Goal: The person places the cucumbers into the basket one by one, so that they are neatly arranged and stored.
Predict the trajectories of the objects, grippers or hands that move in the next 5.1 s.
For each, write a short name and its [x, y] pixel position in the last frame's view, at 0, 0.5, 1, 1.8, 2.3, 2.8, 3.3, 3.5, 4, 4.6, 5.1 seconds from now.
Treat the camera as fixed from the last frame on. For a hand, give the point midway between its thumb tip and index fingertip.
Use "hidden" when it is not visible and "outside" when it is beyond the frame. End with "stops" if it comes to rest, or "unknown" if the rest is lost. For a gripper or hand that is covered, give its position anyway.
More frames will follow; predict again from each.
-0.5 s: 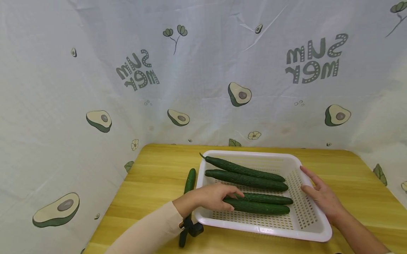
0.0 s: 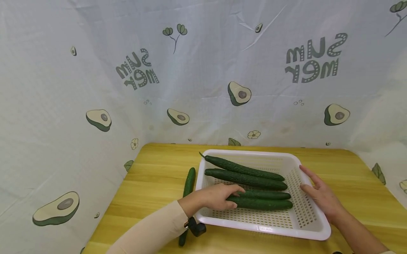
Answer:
dark green cucumber: [188, 194] [188, 194] [188, 194] [188, 194] [188, 194] [184, 206] [180, 206] [179, 206] [176, 202] [175, 196] [176, 187]
left hand: [250, 201] [249, 198] [249, 191] [215, 175] [192, 191] [193, 202] [194, 203] [191, 203] [185, 197] [185, 193] [185, 187]

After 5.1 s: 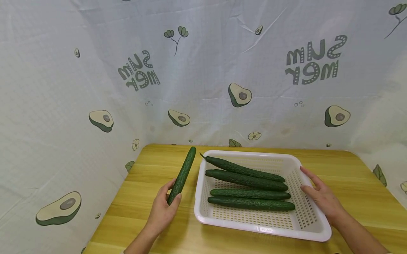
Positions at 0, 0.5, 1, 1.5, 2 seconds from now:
dark green cucumber: [178, 186] [185, 178] [201, 181] [222, 188] [250, 203]
left hand: [186, 188] [189, 188] [199, 196] [215, 203] [237, 205]

